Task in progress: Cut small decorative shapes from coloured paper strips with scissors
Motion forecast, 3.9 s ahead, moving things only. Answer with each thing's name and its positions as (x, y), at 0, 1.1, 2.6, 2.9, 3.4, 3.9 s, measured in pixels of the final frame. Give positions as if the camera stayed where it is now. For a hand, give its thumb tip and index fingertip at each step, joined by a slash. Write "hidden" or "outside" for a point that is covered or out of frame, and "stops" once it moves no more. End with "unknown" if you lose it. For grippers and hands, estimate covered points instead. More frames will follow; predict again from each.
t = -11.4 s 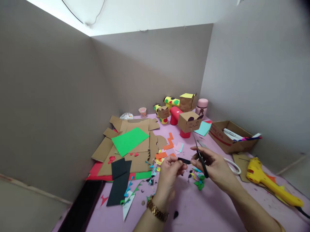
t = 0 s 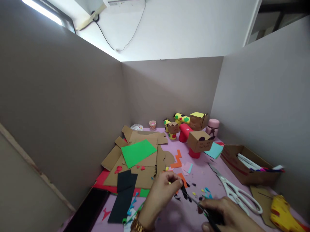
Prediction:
black-handled scissors: (204, 210) (211, 199) (203, 197) (203, 197) (203, 199) (202, 199)
small black paper strip: (184, 190) (184, 176) (189, 172) (188, 173) (185, 173) (181, 173)
left hand: (183, 180)/(183, 187) (183, 176)/(182, 180) (189, 176)/(188, 180) (187, 175)/(188, 180) (184, 171)/(185, 177) (180, 168)/(180, 170)
right hand: (205, 227)/(203, 225) (208, 212)/(205, 210) (194, 200)/(192, 197) (194, 202)/(192, 198) (194, 204)/(192, 201) (192, 207)/(190, 202)

